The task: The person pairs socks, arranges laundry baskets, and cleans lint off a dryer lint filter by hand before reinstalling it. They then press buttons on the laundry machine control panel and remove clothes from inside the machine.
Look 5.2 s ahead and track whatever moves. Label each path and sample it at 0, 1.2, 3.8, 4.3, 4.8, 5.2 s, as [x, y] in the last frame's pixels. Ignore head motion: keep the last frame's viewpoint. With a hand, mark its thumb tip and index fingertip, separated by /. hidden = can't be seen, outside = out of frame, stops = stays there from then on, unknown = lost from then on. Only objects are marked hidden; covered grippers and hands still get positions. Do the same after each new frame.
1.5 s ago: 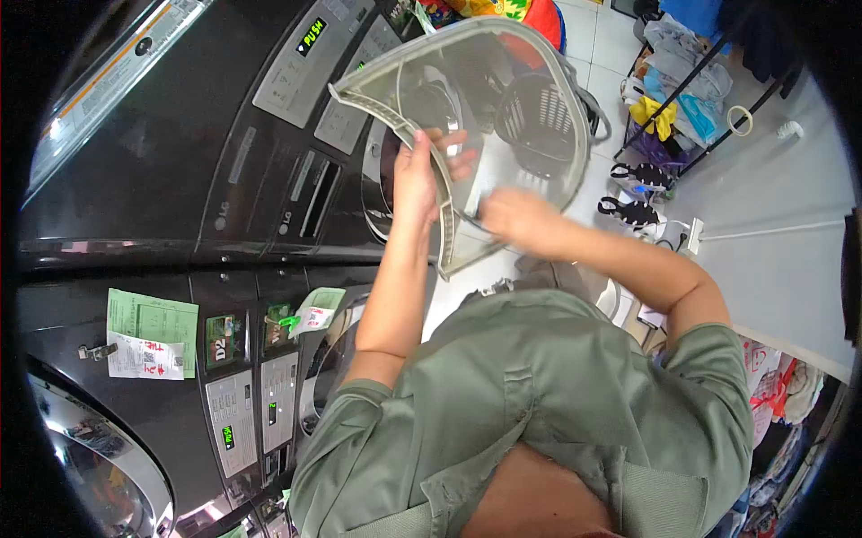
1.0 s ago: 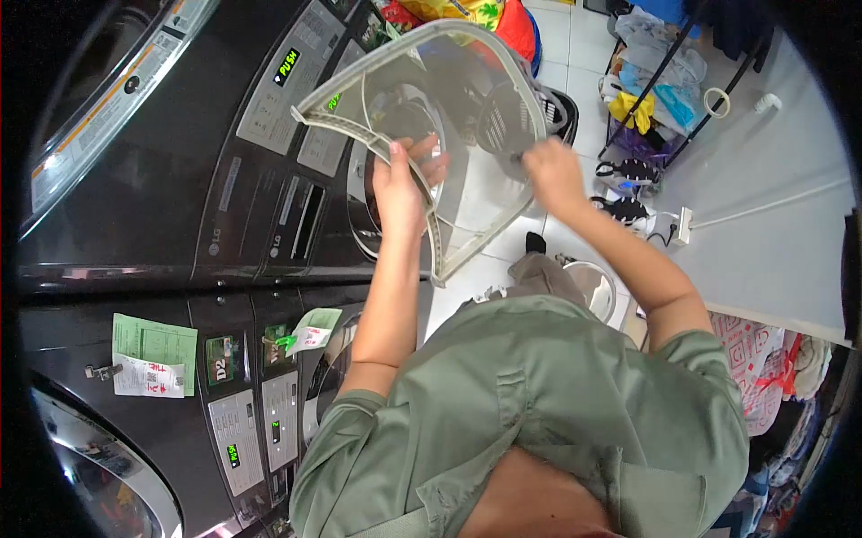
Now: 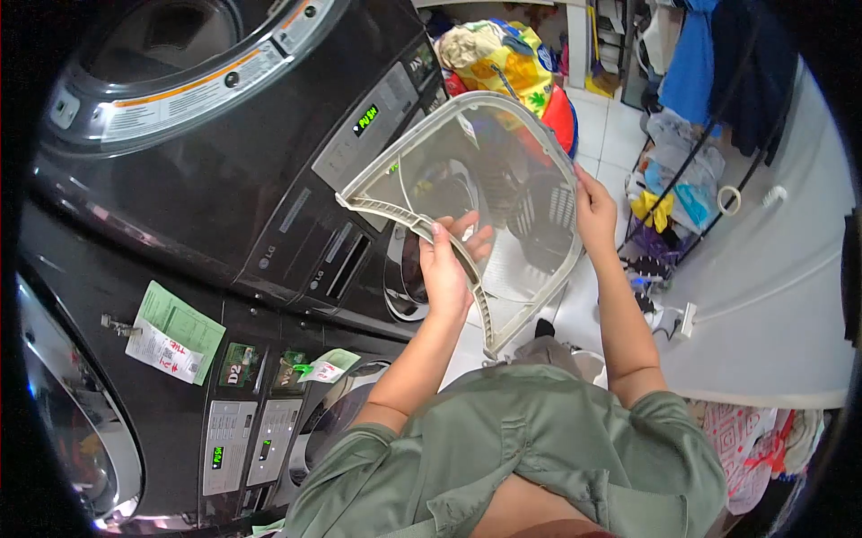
gray mesh lint filter: [480, 208] [457, 192] hidden hidden [211, 15] [218, 22]
left hand: [434, 225]/[451, 222] [397, 220]/[421, 214] unknown
right hand: [581, 184]/[577, 168] [587, 167]/[575, 148] unknown

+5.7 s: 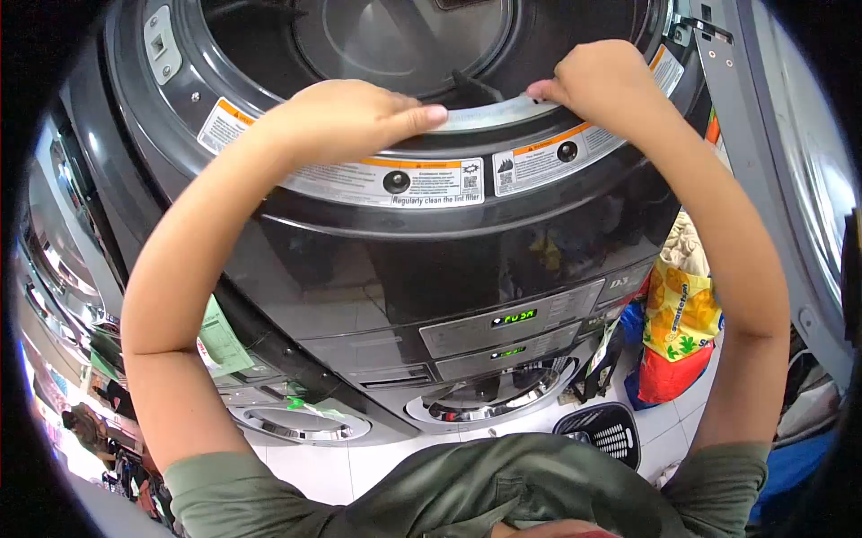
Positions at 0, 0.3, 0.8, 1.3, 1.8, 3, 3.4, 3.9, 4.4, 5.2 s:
wad of gray lint: hidden hidden outside hidden hidden hidden hidden hidden [639, 309] hidden

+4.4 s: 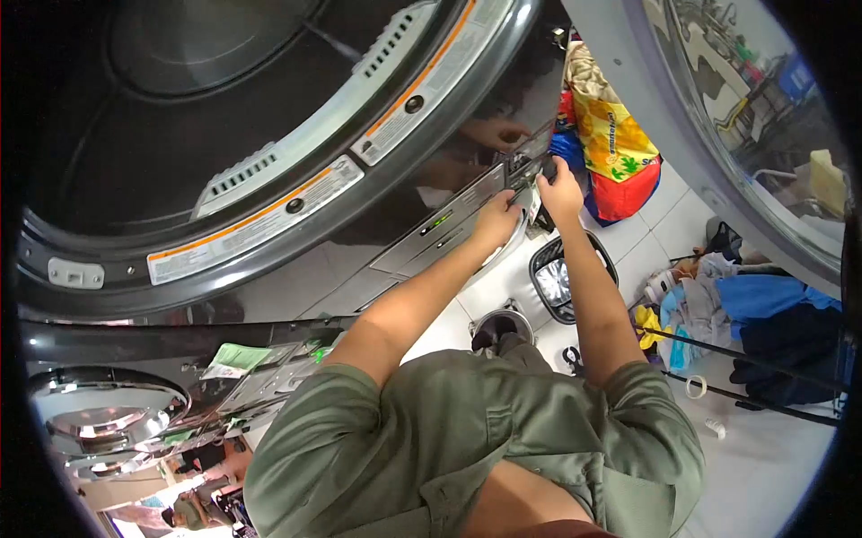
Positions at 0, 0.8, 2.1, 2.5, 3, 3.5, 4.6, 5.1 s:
wad of gray lint: [550, 169] hidden [585, 75] [586, 83] hidden hidden hidden hidden
green paper ticket with receipt: [531, 202] [529, 190] [548, 99] [553, 99] hidden hidden [549, 98] [549, 98]
left hand: [519, 206]/[511, 193] [524, 180]/[527, 183] [521, 268]/[523, 274] [477, 308]/[477, 313] [443, 342]/[445, 343] [407, 369]/[406, 369] [476, 389]/[473, 383] [553, 304]/[551, 307]
right hand: [541, 175]/[558, 158] [534, 191]/[538, 189] [569, 58]/[572, 56] [567, 74]/[578, 74] [544, 383]/[542, 389] [499, 455]/[500, 460] [488, 490]/[486, 490] [488, 481]/[486, 483]

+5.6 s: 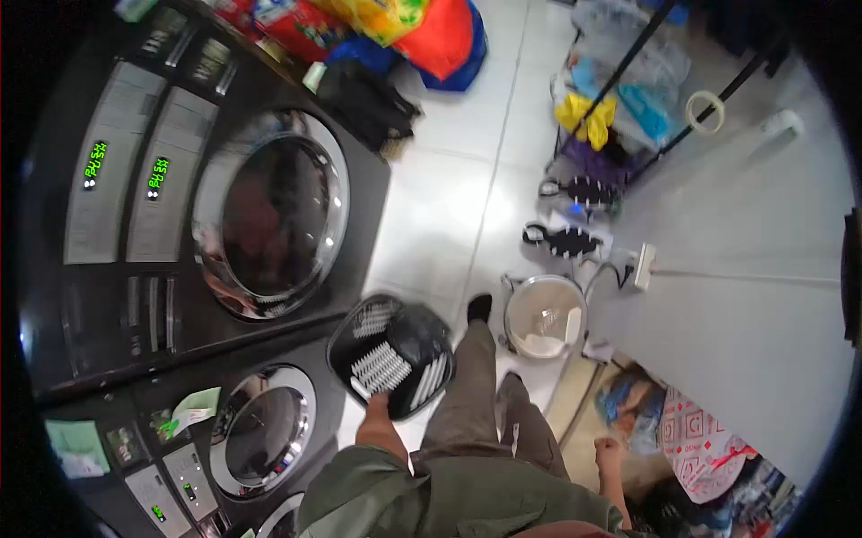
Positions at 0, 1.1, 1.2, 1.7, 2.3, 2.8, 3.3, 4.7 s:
black plastic laundry basket: [392, 355] hidden hidden hidden hidden [379, 396] stops
left hand: [388, 384]/[381, 386] [455, 33]/[457, 18] [467, 50]/[467, 38] outside outside outside outside [479, 36]/[487, 46]
right hand: [596, 442]/[596, 445] [542, 271]/[541, 270] [554, 228]/[551, 224] outside outside outside outside [429, 17]/[437, 17]

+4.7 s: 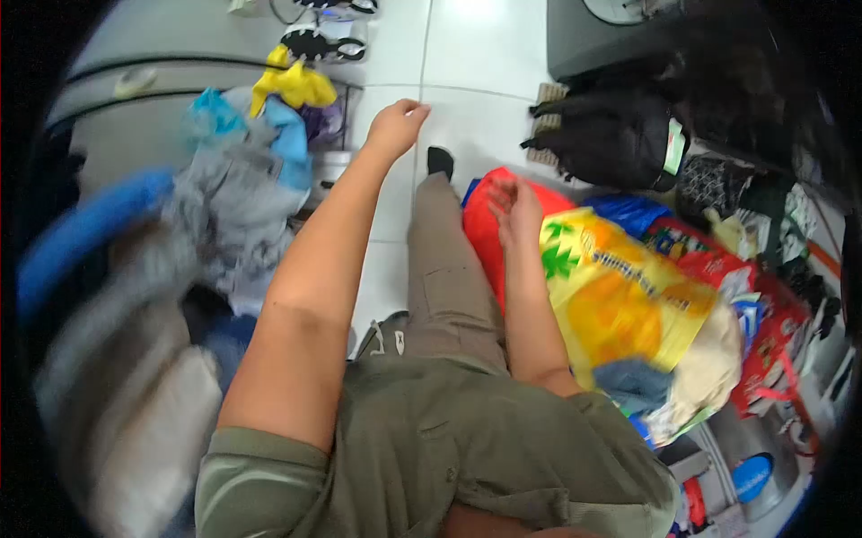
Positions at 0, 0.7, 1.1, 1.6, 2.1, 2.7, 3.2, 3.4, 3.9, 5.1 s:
left hand: [425, 112]/[414, 114] outside outside unknown
right hand: [522, 179]/[509, 181] outside outside unknown

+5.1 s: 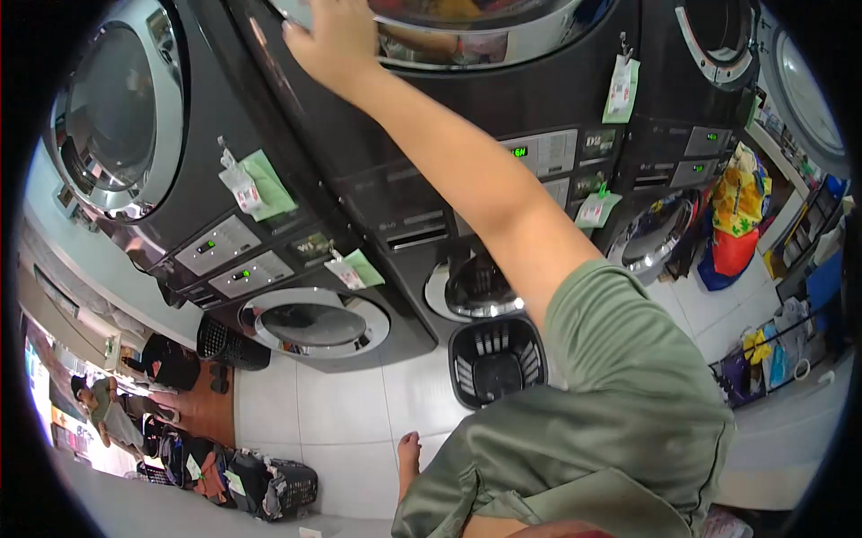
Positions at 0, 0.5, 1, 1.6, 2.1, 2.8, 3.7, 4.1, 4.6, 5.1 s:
round chrome and glass washer door: [655, 235] [655, 235] [655, 235] [655, 235] [655, 235] [655, 235] [659, 231] [646, 236] [667, 253] [644, 311]
left hand: [418, 434]/[418, 434] [401, 477]/[401, 481] [402, 379]/[398, 379] [620, 97]/[627, 72] [639, 154]/[647, 132] [799, 248]/[815, 240] [703, 225]/[700, 219] [713, 257]/[705, 257] [725, 270]/[711, 274] [687, 331]/[684, 338]
right hand: [294, 33]/[316, 6] [541, 141]/[558, 143] [547, 169]/[564, 169] [627, 122]/[625, 106] [640, 254]/[641, 247] [669, 393]/[667, 397] [694, 225]/[691, 221] [692, 229]/[686, 223] [727, 281]/[720, 285] [665, 218]/[657, 202]

